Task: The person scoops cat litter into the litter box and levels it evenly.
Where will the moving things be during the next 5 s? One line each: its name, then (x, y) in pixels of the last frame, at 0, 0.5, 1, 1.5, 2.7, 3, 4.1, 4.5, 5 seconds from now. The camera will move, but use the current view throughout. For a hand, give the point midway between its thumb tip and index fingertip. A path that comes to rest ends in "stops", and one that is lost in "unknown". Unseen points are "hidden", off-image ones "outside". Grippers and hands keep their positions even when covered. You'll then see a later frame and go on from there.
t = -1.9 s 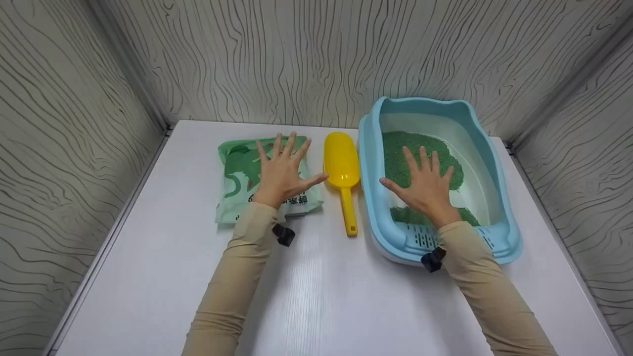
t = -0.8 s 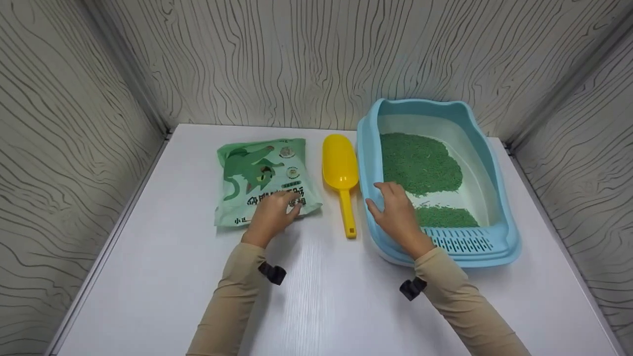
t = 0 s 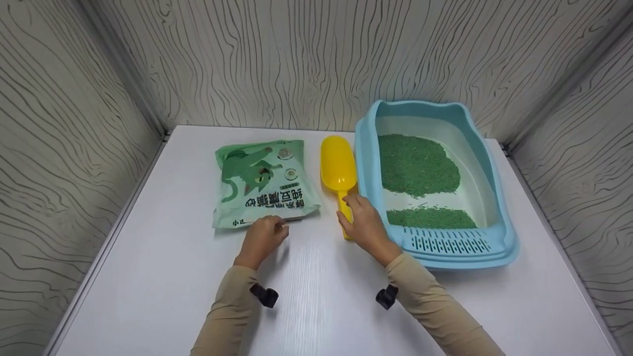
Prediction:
grey bag sealing clip: (273, 222) (273, 222) (273, 222) (273, 222) (275, 223) (275, 222) (274, 225) (274, 228) (276, 241)
left hand: (294, 235) (285, 245) (281, 246) (279, 242) (280, 235) (280, 234) (279, 239) (279, 243) (279, 254)
right hand: (348, 215) (338, 226) (330, 231) (325, 230) (318, 218) stops

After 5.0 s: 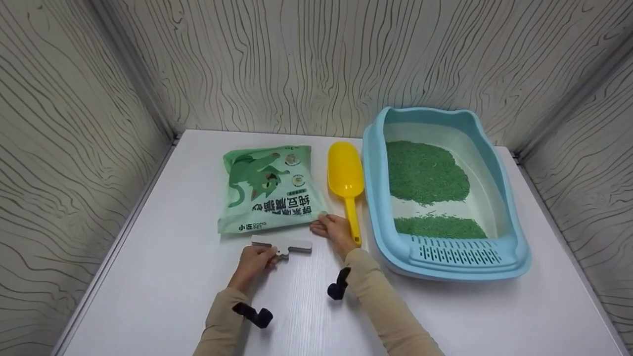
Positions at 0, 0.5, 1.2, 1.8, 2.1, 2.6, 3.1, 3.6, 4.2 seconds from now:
grey bag sealing clip: (282, 247) (287, 251) (290, 267) (287, 278) (287, 281) stops
left hand: (285, 260) (288, 262) (289, 275) (287, 286) (285, 290) (282, 295) (281, 296) (279, 293) (274, 278)

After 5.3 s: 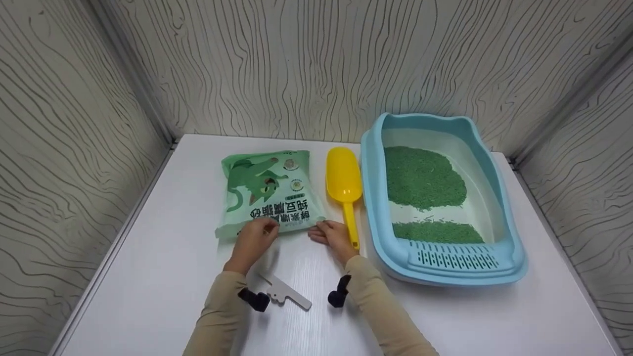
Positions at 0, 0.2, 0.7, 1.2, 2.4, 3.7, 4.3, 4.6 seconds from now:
left hand: (286, 237) (286, 232) (285, 229) (284, 234) (285, 238) (289, 207) (302, 195) (303, 199)
right hand: (324, 231) (324, 231) (320, 233) (311, 237) (312, 246) (317, 242) stops

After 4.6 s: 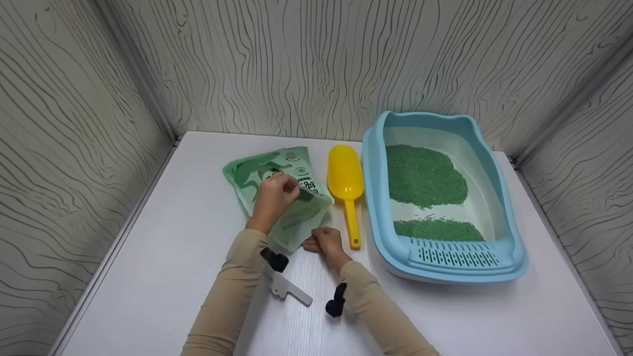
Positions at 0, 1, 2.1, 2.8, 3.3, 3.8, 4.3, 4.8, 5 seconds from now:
yellow plastic scoop: (346, 189) (346, 189) (346, 189) (346, 189) (346, 189) (347, 189) (345, 187) (344, 178) (341, 176)
right hand: (319, 241) (320, 245) (336, 235) (352, 228) (358, 230) (359, 229) (356, 226) (353, 219) (352, 217)

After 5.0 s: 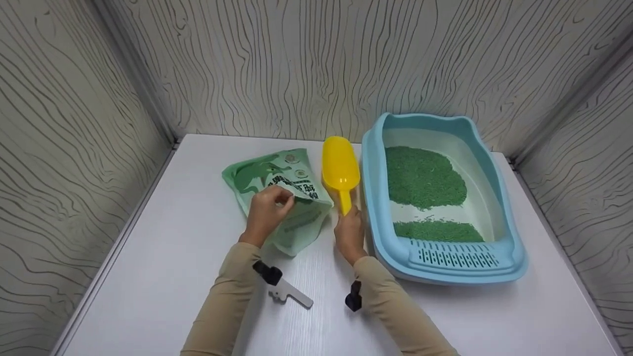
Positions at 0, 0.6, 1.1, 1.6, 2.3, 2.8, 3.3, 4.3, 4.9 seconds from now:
yellow plastic scoop: (341, 178) (340, 169) (342, 169) (333, 173) (343, 184) (358, 191) (364, 202) (355, 231) (336, 234)
right hand: (352, 219) (353, 213) (360, 212) (360, 215) (381, 223) (401, 228) (412, 236) (411, 255) (387, 256)

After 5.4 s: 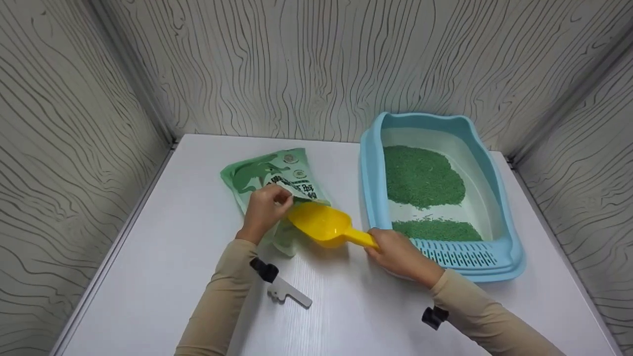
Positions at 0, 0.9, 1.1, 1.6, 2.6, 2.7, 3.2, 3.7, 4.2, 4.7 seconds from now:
yellow plastic scoop: (331, 227) (335, 210) (337, 207) (334, 209) (332, 218) (331, 218) (325, 213) (316, 209) (309, 205) (307, 205)
left hand: (297, 206) (309, 205) (311, 207) (306, 210) (306, 206) stops
right hand: (373, 252) (370, 236) (370, 232) (370, 234) (368, 241) (367, 241) (357, 234) (342, 230) (328, 226) (326, 228)

